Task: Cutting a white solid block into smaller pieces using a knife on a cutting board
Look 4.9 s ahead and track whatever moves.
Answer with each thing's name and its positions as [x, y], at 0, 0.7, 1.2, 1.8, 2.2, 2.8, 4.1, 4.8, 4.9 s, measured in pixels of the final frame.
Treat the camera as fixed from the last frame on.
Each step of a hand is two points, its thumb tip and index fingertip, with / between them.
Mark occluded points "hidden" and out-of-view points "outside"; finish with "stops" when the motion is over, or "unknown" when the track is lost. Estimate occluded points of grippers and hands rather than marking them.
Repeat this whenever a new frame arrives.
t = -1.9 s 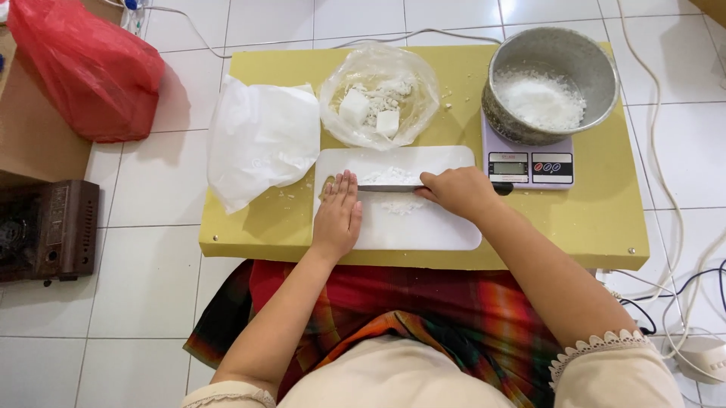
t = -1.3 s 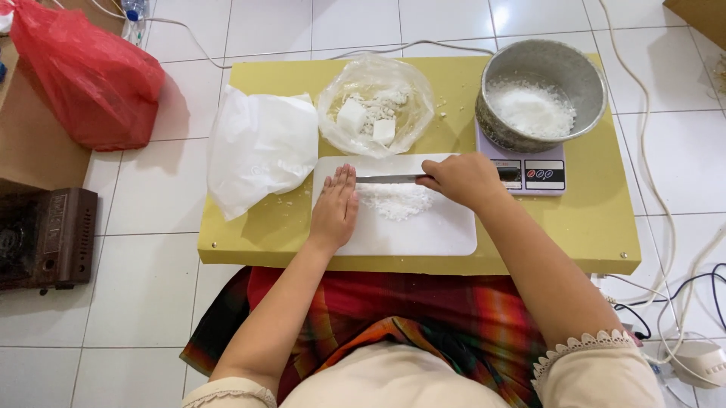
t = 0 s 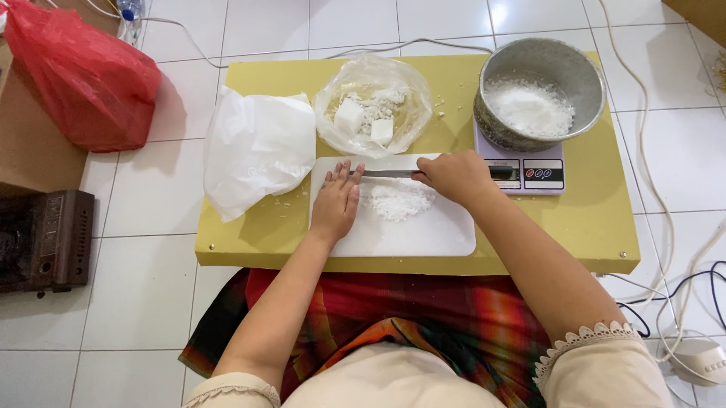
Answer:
kitchen knife with black and red handle: [415, 173] [415, 173] [415, 181] [414, 184] [413, 181] [426, 196] stops
left hand: [357, 188]/[364, 166] [361, 189]/[364, 166] [356, 185]/[363, 165] [350, 184]/[359, 168] [351, 186]/[358, 167] [366, 206]/[369, 184] stops
right hand: [420, 175]/[431, 174] [419, 177]/[431, 175] [419, 185]/[432, 184] [417, 187]/[433, 187] [414, 183]/[431, 182] [428, 198]/[442, 199] stops

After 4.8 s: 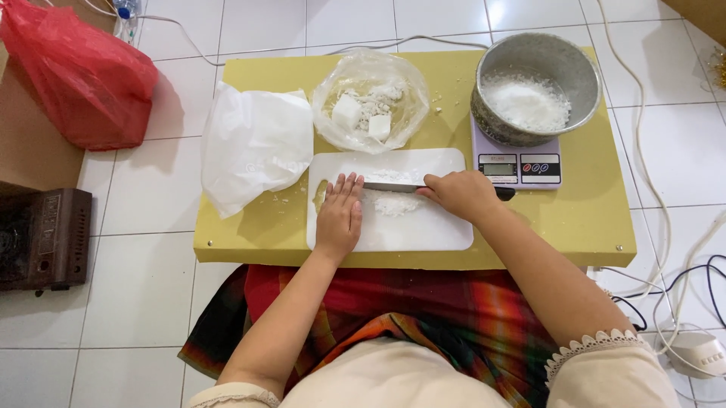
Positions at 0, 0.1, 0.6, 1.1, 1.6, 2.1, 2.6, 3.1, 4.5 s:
kitchen knife with black and red handle: [422, 189] [422, 188] [419, 183] [416, 176] [418, 187] [421, 186] [421, 183] [468, 199] [422, 220]
left hand: [361, 203]/[364, 179] [360, 203]/[363, 178] [360, 204]/[362, 180] [356, 203]/[358, 174] [351, 201]/[341, 168] [346, 202]/[338, 170] [343, 202]/[336, 170] [348, 202]/[343, 171] [335, 202]/[336, 171]
right hand: [422, 191]/[437, 192] [423, 189]/[438, 190] [422, 184]/[437, 182] [419, 177]/[434, 177] [436, 186]/[427, 184] [438, 186]/[433, 184] [436, 182]/[429, 180] [472, 207]/[479, 207] [432, 249]/[431, 227]

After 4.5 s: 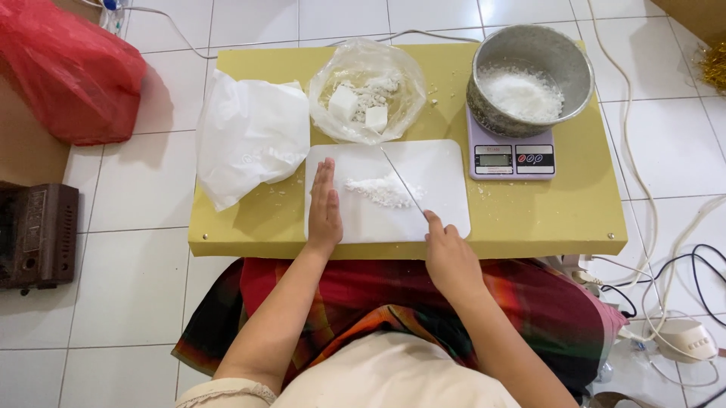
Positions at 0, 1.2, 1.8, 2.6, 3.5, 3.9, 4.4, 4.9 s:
kitchen knife with black and red handle: [421, 209] [430, 195] [426, 204] [418, 198] [416, 196] [414, 199] [417, 196] [416, 188]
left hand: [333, 191]/[333, 161] [363, 211]/[371, 185] [362, 211]/[368, 188] stops
right hand: [431, 237]/[430, 215] [437, 199]/[434, 194] [429, 208]/[425, 200] [423, 204]/[419, 195] [423, 200]/[414, 191] [421, 204]/[413, 194] [422, 199]/[413, 189] [425, 192]/[417, 183]

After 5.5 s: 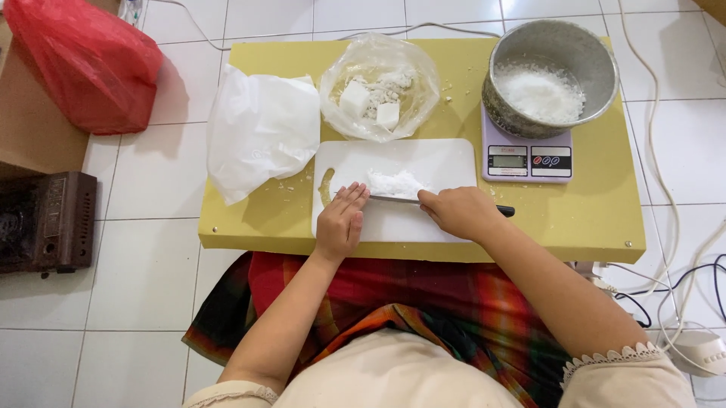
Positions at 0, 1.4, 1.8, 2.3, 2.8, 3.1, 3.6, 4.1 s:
kitchen knife with black and red handle: [424, 203] [425, 173] [430, 181] [431, 190] [429, 190] [426, 192] [426, 200] [425, 204]
left hand: [364, 213]/[371, 193] [370, 201]/[375, 186] [369, 200]/[376, 185] [371, 199]/[377, 183] [370, 202]/[376, 184] [371, 202]/[376, 184] [366, 199]/[375, 183] [364, 199]/[369, 170]
right hand: [431, 207]/[423, 198] [430, 176]/[427, 172] [436, 182]/[431, 180] [438, 193]/[431, 186] [435, 191]/[426, 185] [432, 196]/[424, 189] [432, 202]/[427, 197] [428, 206]/[426, 202]

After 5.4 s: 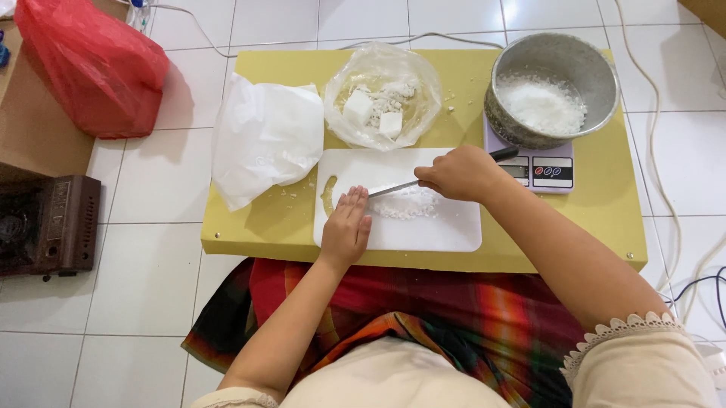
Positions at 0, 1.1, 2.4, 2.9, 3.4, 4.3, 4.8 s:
kitchen knife with black and red handle: [424, 180] [420, 178] [420, 184] [423, 191] [404, 225] [454, 200] [461, 199]
left hand: [371, 219]/[369, 194] [369, 208]/[367, 185] [369, 201]/[371, 180] [363, 199]/[371, 181] [336, 212]/[324, 188] [327, 206]/[313, 203] [332, 206]/[326, 202]
right hand: [425, 181]/[423, 177] [420, 180]/[418, 175] [420, 187]/[416, 177] [420, 194]/[423, 189] [411, 231]/[412, 228] [460, 214]/[459, 217] [464, 208]/[460, 214]

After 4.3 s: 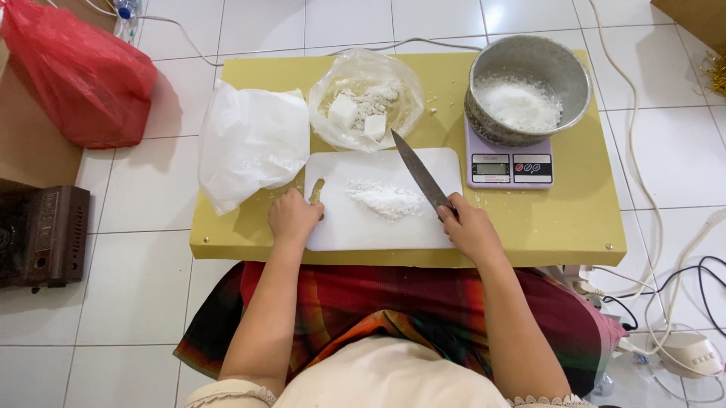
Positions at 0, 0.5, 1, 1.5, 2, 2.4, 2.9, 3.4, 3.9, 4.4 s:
kitchen knife with black and red handle: [437, 198] [444, 197] [454, 203] [565, 183] [619, 169] [617, 138] [618, 108] [644, 117] [638, 118] [617, 117]
white plastic cutting board: [385, 199] [385, 202] [385, 217] [453, 176] [506, 135] [511, 139] [511, 140] [502, 136] [501, 133] [516, 137]
pile of chopped white bits: [386, 198] [388, 200] [386, 216] [461, 173] [520, 127] [511, 115] [491, 110] [490, 104] [492, 104] hidden
left hand: [314, 208]/[301, 206] [319, 208]/[313, 204] [305, 223]/[305, 214] [360, 157]/[359, 150] [416, 113]/[413, 109] [428, 113]/[426, 101] [427, 114]/[428, 99] [417, 111]/[420, 104] [418, 110]/[424, 97] [431, 113]/[439, 97]
right hand: [443, 212]/[442, 215] [447, 206]/[444, 211] [461, 220]/[460, 215] [593, 196]/[576, 187] [639, 170]/[624, 166] [635, 137]/[621, 138] [631, 107]/[618, 110] [664, 117]/[649, 120] [654, 117]/[639, 120] [635, 119]/[619, 120]

